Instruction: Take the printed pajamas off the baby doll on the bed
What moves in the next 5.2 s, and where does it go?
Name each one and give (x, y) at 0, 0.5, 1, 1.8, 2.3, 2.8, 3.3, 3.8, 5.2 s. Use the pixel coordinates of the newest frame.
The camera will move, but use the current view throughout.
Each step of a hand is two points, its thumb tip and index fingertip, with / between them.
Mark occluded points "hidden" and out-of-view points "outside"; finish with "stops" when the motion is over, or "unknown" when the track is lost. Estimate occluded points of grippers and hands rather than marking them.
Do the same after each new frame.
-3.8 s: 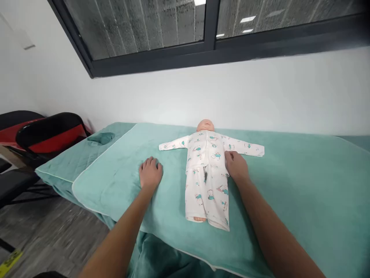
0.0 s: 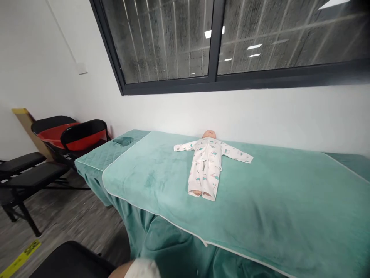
cream garment with olive print: hidden (237, 174) (260, 174) (282, 183) stops

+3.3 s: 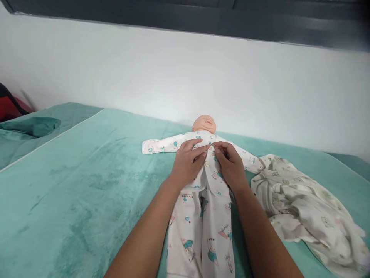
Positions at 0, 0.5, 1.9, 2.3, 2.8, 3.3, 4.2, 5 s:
left hand: (204, 154)/(211, 147) (204, 154)/(212, 146) (210, 166)/(208, 165) (207, 162)/(209, 164) (211, 164)/(209, 165) (211, 162)/(203, 165) (193, 148)/(193, 151) unknown
right hand: (216, 150)/(214, 146) (216, 149)/(213, 145) (209, 152)/(207, 154) (210, 149)/(209, 150) (210, 151)/(208, 151) (211, 149)/(210, 150) (209, 149)/(213, 143) (214, 156)/(203, 159)

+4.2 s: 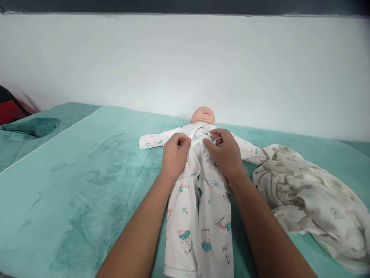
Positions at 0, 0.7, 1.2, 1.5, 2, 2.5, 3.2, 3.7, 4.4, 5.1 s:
baby doll: (201, 154) (201, 154) (201, 154) (201, 154) (201, 154) (201, 154) (201, 154) (201, 154) (194, 139) (209, 137)
printed pajama top: (202, 153) (201, 152) (201, 152) (201, 152) (222, 151) (235, 160) (234, 149) (232, 145) (226, 141) (177, 157)
right hand: (206, 141)/(210, 134) (211, 147)/(200, 151) (209, 158)/(200, 167) (210, 158)/(202, 165) (225, 141)/(226, 135) (267, 161)/(266, 156) (230, 161)/(226, 145) (195, 134)/(191, 127) (176, 135)/(174, 136) (199, 124)/(189, 124)

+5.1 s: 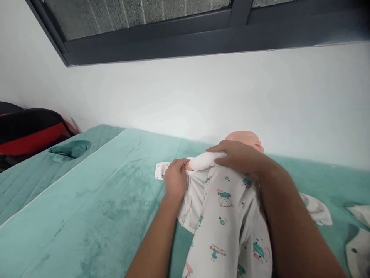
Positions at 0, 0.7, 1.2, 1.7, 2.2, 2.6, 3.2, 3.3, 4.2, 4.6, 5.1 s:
baby doll: (234, 181) (229, 184) (220, 179) (223, 180) (216, 177) (209, 171) (198, 172) (198, 173) (211, 178) stops
printed pajama top: (195, 195) (194, 194) (277, 196) (266, 198) (270, 205) (261, 206) (247, 205) (248, 204) (278, 235) stops
printed pajama pants: (231, 225) (231, 225) (231, 225) (231, 225) (231, 225) (231, 225) (231, 225) (231, 225) (215, 231) (216, 238) (216, 249)
left hand: (182, 167)/(189, 162) (183, 168)/(185, 150) (185, 167)/(186, 157) (187, 169)/(189, 156) (259, 184)/(255, 178) (245, 165)/(245, 162) (221, 154)/(225, 154) (224, 155)/(225, 153) (220, 162)/(212, 166) (213, 164)/(206, 181) (188, 218)/(190, 194)
right hand: (220, 159)/(209, 157) (211, 160)/(202, 158) (224, 157)/(216, 154) (277, 181)/(272, 170) (279, 181)/(276, 169) (291, 183)/(296, 176) (297, 185)/(303, 178) (299, 184)/(305, 178) (222, 179)/(225, 173) (225, 181)/(242, 189) (233, 211)/(233, 198)

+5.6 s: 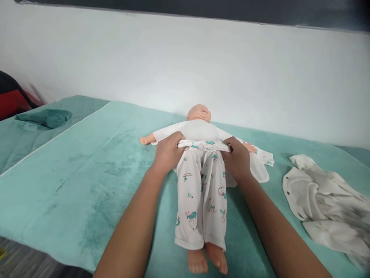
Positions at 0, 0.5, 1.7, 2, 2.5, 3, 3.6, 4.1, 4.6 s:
printed pajama pants: (201, 192) (202, 200) (203, 200) (206, 201) (219, 259) outside hidden hidden outside
left hand: (184, 146)/(180, 148) (189, 173)/(181, 175) (208, 274)/(198, 214) (205, 260)/(202, 219) outside unknown
right hand: (222, 150)/(224, 151) (219, 177)/(230, 180) (211, 274)/(231, 213) (220, 260)/(229, 225) outside unknown

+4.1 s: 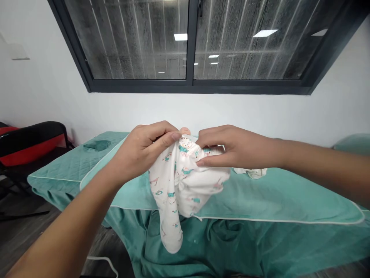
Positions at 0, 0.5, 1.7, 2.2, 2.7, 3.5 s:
baby doll: (185, 134) (185, 134) (183, 143) (174, 137) (152, 137) (155, 139)
printed pajama pants: (184, 179) (193, 178) (177, 192) (177, 192) (177, 192) (184, 182)
left hand: (179, 133)/(176, 144) (173, 150)/(164, 155) (182, 153)/(181, 152) (177, 143)/(178, 145) (150, 142)/(151, 145) (179, 162)/(183, 156)
right hand: (199, 163)/(198, 159) (208, 159)/(210, 162) (189, 135)/(193, 133) (179, 131)/(179, 135) (158, 131)/(160, 132) (185, 158)/(187, 160)

